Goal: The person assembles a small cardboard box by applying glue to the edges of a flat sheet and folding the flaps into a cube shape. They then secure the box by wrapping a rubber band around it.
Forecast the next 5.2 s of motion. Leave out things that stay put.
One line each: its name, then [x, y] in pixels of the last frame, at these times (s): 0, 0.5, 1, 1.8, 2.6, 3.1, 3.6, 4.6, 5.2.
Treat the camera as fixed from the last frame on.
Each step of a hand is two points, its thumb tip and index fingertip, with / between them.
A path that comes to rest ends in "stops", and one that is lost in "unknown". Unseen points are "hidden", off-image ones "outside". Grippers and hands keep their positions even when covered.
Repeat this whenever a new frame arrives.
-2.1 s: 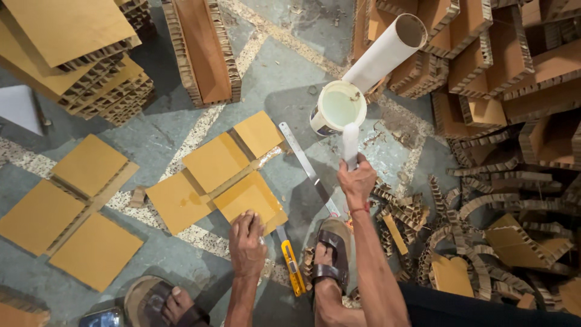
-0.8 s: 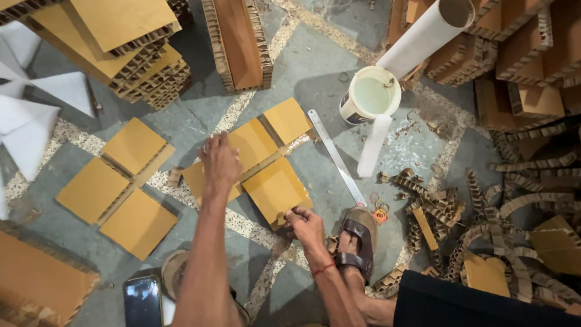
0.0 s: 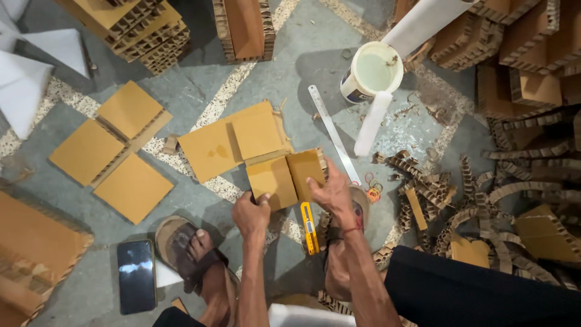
foldable honeycomb cardboard corner piece: [277, 159] [267, 160] [266, 161] [267, 159] [275, 175] [279, 177] [282, 178] [282, 166] [281, 167]
left hand: [267, 194]/[257, 196] [267, 195]/[260, 194] [266, 196]/[258, 196] [257, 138]/[238, 125] [269, 170]/[284, 146] [272, 176]/[287, 153] [288, 171]/[287, 153] [289, 163]/[278, 148] [289, 163]/[276, 148]
right hand: [310, 177]/[320, 154] [296, 181]/[305, 161] [297, 183]/[306, 164] [296, 181]/[305, 163] [299, 184]/[305, 164] [298, 185]/[306, 166] [292, 187]/[303, 166] [282, 189]/[299, 170] [283, 188]/[299, 169]

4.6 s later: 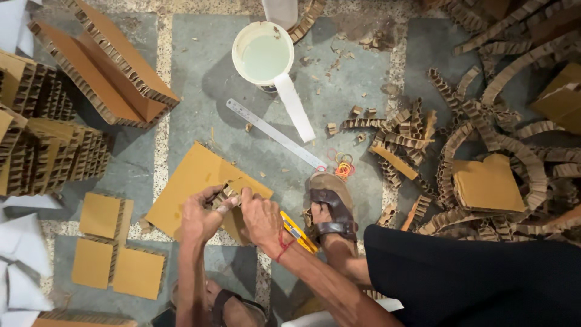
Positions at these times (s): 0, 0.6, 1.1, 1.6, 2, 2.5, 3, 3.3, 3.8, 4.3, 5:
foldable honeycomb cardboard corner piece: [231, 205] [231, 205] [233, 202] [243, 214] [244, 217] [244, 214] [246, 215] [245, 215] [246, 213] [239, 216] [239, 216]
thin rubber band: hidden hidden hidden hidden hidden hidden [269, 185] [263, 193] [259, 196] [236, 202] [211, 220]
left hand: [235, 199]/[223, 187] [238, 196]/[222, 187] [240, 194]/[226, 185] [237, 199]/[222, 188] [239, 199]/[225, 189] [240, 199]/[226, 188] [241, 199]/[227, 187] [241, 198]/[226, 187] [241, 195]/[227, 186] [210, 205]/[193, 191] [178, 248]/[171, 221]
right hand: [245, 223]/[249, 199] [246, 221]/[249, 198] [248, 219]/[250, 197] [325, 155]/[323, 153] [338, 154]/[339, 150] [325, 153]/[328, 150] [266, 177]/[265, 178] [260, 182]/[260, 182] [256, 186]/[255, 186] [243, 194]/[242, 193] [251, 209]/[235, 186]

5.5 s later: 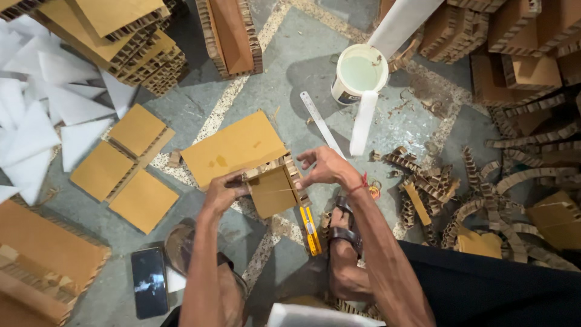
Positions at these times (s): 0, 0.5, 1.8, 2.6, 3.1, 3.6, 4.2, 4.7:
foldable honeycomb cardboard corner piece: [274, 186] [288, 182] [293, 183] [294, 186] [297, 186] [293, 183] [276, 167] [330, 148]
left hand: [249, 192]/[247, 170] [292, 175]/[241, 144] [299, 174]/[262, 133] [299, 174]/[264, 134] [299, 174]/[263, 133] [299, 173]/[276, 143] [265, 161]/[220, 147] [271, 179]/[253, 159]
right hand: [302, 188]/[300, 158] [301, 188]/[299, 164] [300, 209]/[310, 194] [306, 209]/[304, 214] [298, 211]/[309, 193] [301, 206]/[306, 190] [303, 188]/[311, 178] [361, 157]/[369, 148]

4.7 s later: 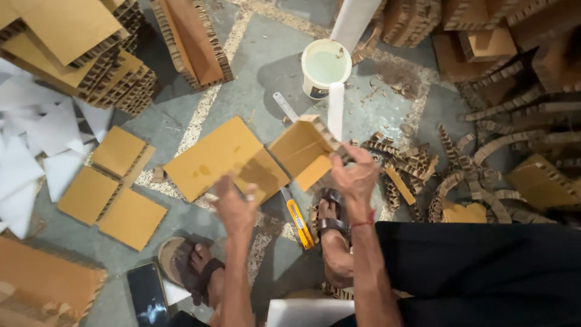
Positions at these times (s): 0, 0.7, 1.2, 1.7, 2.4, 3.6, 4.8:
foldable honeycomb cardboard corner piece: [305, 151] [286, 168] [276, 168] [285, 165] [299, 164] stops
flat L-shaped cardboard sheet: [227, 159] [191, 171] [193, 164] stops
left hand: [254, 188]/[234, 171] [242, 195]/[241, 190] [257, 172]/[250, 163] [260, 162]/[245, 147] [313, 171]/[294, 135] [285, 158]/[299, 142] [286, 158]/[300, 141]
right hand: [337, 156]/[343, 145] [307, 161]/[311, 150] [297, 158]/[296, 149] [317, 160]/[331, 154] [297, 184]/[302, 185] [323, 177]/[319, 154] [312, 181]/[314, 155]

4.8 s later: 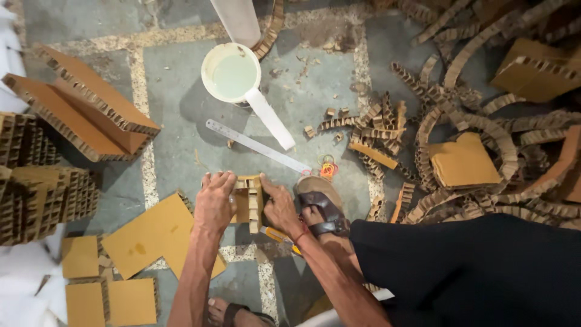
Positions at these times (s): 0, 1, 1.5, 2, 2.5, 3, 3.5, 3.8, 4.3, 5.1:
foldable honeycomb cardboard corner piece: [247, 199] [243, 187] [247, 184] [242, 180] [245, 181] [241, 186] [247, 181] [246, 183] stops
left hand: [231, 200]/[235, 177] [225, 182]/[224, 180] [230, 177]/[230, 174] [242, 183]/[209, 170] [241, 177]/[209, 173] [242, 179]/[210, 174] [241, 178]/[209, 174] [242, 180]/[212, 176] stops
right hand: [272, 201]/[262, 176] [237, 175]/[236, 162] [241, 173]/[238, 163] [237, 148]/[252, 174] [247, 142]/[248, 169] [256, 141]/[251, 156] [255, 146]/[250, 161] [254, 154]/[251, 174] [262, 156]/[248, 164] [264, 159]/[255, 164]

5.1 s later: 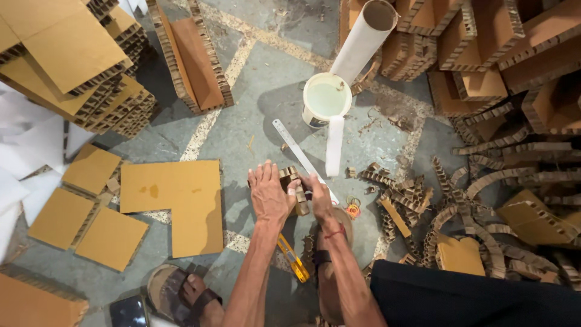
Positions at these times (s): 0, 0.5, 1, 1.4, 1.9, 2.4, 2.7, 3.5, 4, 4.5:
thin yellow rubber band: hidden hidden hidden hidden hidden hidden [352, 201] [344, 191] [317, 191] [289, 196]
left hand: [296, 183]/[274, 165] [297, 183]/[275, 165] [295, 183]/[275, 164] [296, 183]/[274, 165] [296, 185]/[275, 167] [297, 186]/[276, 167] [298, 188]/[276, 169] [298, 186]/[276, 167] [295, 183]/[274, 158] [272, 202]/[284, 200]
right hand: [315, 175]/[299, 176] [313, 172]/[297, 172] [307, 171]/[296, 182] [312, 176]/[297, 181] [312, 179]/[296, 175] [366, 194]/[367, 190] [354, 197]/[356, 195] [347, 192]/[350, 192] [324, 191]/[322, 190] [326, 188]/[320, 184]

